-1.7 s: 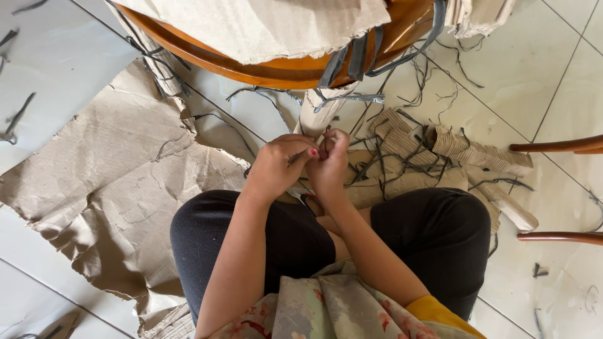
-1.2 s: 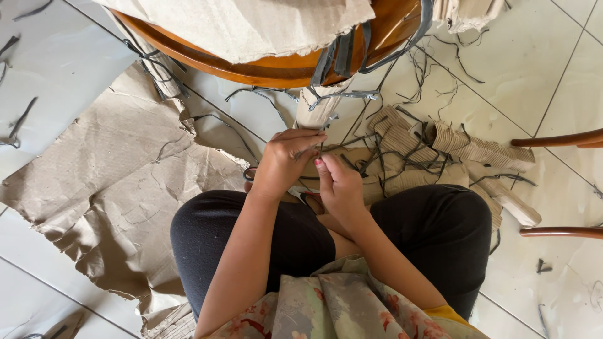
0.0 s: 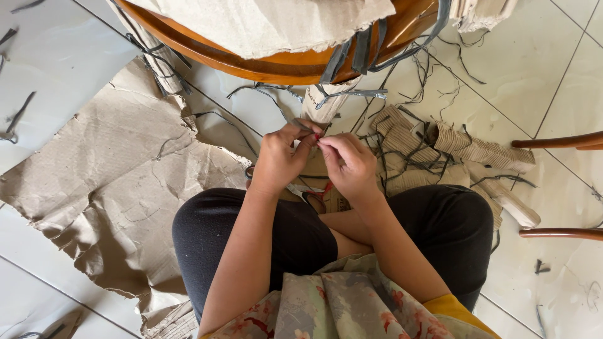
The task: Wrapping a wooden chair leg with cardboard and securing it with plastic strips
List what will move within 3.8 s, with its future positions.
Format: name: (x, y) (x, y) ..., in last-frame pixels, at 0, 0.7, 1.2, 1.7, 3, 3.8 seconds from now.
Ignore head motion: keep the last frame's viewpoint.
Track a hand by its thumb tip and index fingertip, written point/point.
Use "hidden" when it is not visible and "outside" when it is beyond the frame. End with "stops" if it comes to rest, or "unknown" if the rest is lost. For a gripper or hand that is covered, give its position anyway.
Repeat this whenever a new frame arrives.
right hand: (321, 142)/(318, 141) (334, 142)/(322, 149) (324, 138)/(329, 135) (326, 148)/(321, 156) (329, 142)/(321, 140) (322, 131)/(319, 129)

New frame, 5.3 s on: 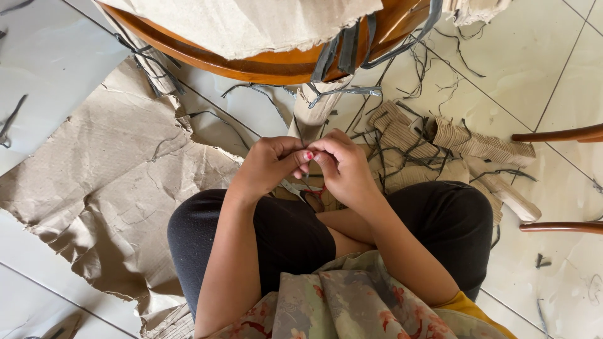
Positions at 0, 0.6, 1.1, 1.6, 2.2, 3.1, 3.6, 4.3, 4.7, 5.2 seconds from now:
dark grey plastic strip: (307, 148) (307, 144) (294, 137) (295, 136) (305, 144) (303, 138) (285, 121) (285, 110) (275, 123) (285, 139)
left hand: (311, 155)/(313, 156) (291, 137)/(299, 148) (275, 121)/(281, 133) (259, 114)/(265, 125) (268, 117)/(278, 128) (253, 110)/(268, 120) (278, 113)/(280, 112) (262, 96)/(267, 95) (243, 112)/(256, 112) (286, 156)/(283, 158)
right hand: (316, 149)/(309, 152) (324, 143)/(324, 144) (294, 168)/(294, 176) (309, 161)/(311, 166) (324, 148)/(325, 142) (355, 162)/(354, 157) (374, 101)/(373, 97) (331, 104)/(330, 110) (333, 113)/(333, 113) (297, 134)/(316, 141)

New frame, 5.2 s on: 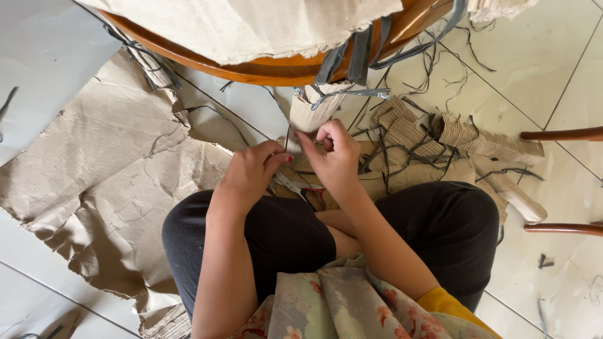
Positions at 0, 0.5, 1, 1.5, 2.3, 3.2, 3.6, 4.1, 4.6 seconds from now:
dark grey plastic strip: (287, 137) (315, 142) (319, 151) (329, 144) (315, 132) (307, 133) (304, 129) (326, 113) (324, 109)
left hand: (288, 156)/(285, 157) (310, 152)/(311, 154) (321, 146)/(321, 149) (323, 139)/(325, 140) (311, 130)/(306, 123) (284, 130)/(289, 127) (284, 112)/(286, 110) (304, 94)/(303, 93) (302, 108)/(303, 112)
right hand: (300, 132)/(320, 140) (308, 149)/(319, 146) (319, 162)/(320, 166) (339, 150)/(353, 130) (330, 135)/(317, 142) (320, 139)/(318, 142) (308, 150)/(310, 161) (337, 130)/(340, 134) (349, 107)/(350, 120)

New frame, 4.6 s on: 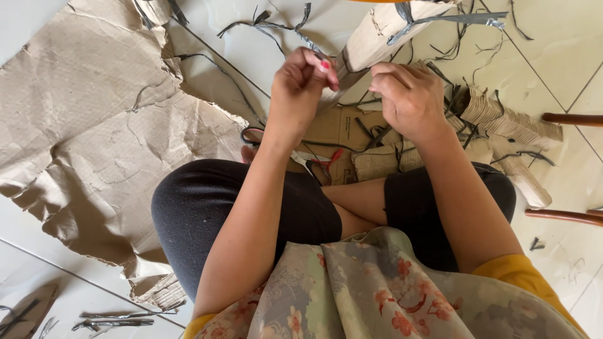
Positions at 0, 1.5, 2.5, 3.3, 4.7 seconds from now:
dark grey plastic strip: (351, 72) (348, 84) (346, 86) (355, 82) (355, 80)
left hand: (325, 69)/(327, 73) (348, 71)/(350, 72) (353, 93)/(346, 67) (351, 89)/(352, 78) (351, 83)/(353, 76)
right hand: (380, 72)/(378, 88) (364, 103)/(361, 114) (359, 96)/(368, 90) (368, 100)/(362, 84) (370, 83)/(365, 81)

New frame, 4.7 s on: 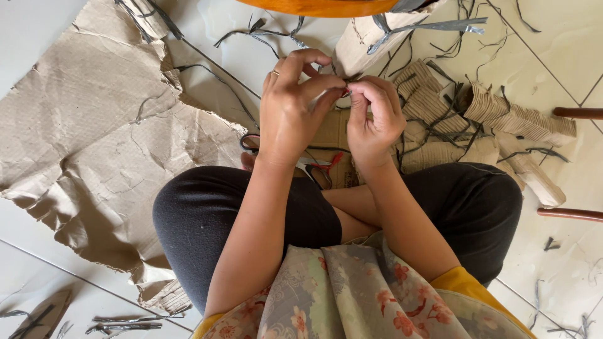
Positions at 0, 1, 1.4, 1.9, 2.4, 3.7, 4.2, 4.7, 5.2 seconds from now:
dark grey plastic strip: (328, 148) (328, 148) (328, 148) (328, 148) (333, 150) (313, 71) (303, 93) (320, 115) (328, 115)
left hand: (339, 87)/(339, 80) (332, 80)/(333, 79) (327, 76)/(329, 74) (327, 97)/(314, 82) (316, 143)/(314, 135) (299, 64)/(304, 59) (263, 91)/(273, 86) (315, 130)/(322, 134) (325, 133)/(322, 127)
right hand: (357, 87)/(353, 85) (361, 89)/(363, 83) (388, 88)/(401, 88) (395, 89)/(407, 75) (359, 152)/(360, 152) (361, 67)/(353, 71) (350, 99)/(347, 98) (336, 120)/(333, 118) (320, 128)/(321, 123)

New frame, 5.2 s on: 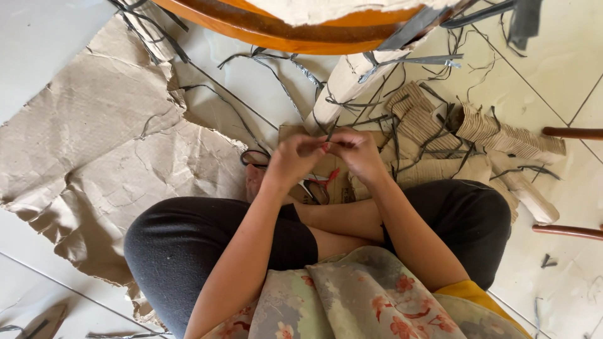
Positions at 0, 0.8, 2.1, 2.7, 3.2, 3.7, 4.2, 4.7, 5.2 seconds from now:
dark grey plastic strip: (326, 133) (321, 130) (311, 131) (318, 121) (323, 126) (318, 135) (318, 133) (319, 130) (320, 127)
left hand: (324, 149)/(320, 143) (319, 138)/(306, 129) (274, 102)/(285, 107) (302, 115)/(303, 116) (316, 129)/(315, 125) (323, 132)/(316, 125) (324, 132)/(316, 125) (319, 128)/(314, 126) (317, 134)/(314, 133)
right hand: (319, 145)/(319, 140) (325, 140)/(328, 134) (329, 161)/(317, 165) (351, 137)/(344, 144) (330, 162)/(330, 168) (301, 170)/(305, 174) (321, 143)/(326, 136) (322, 135)/(325, 130) (322, 132)/(323, 127)

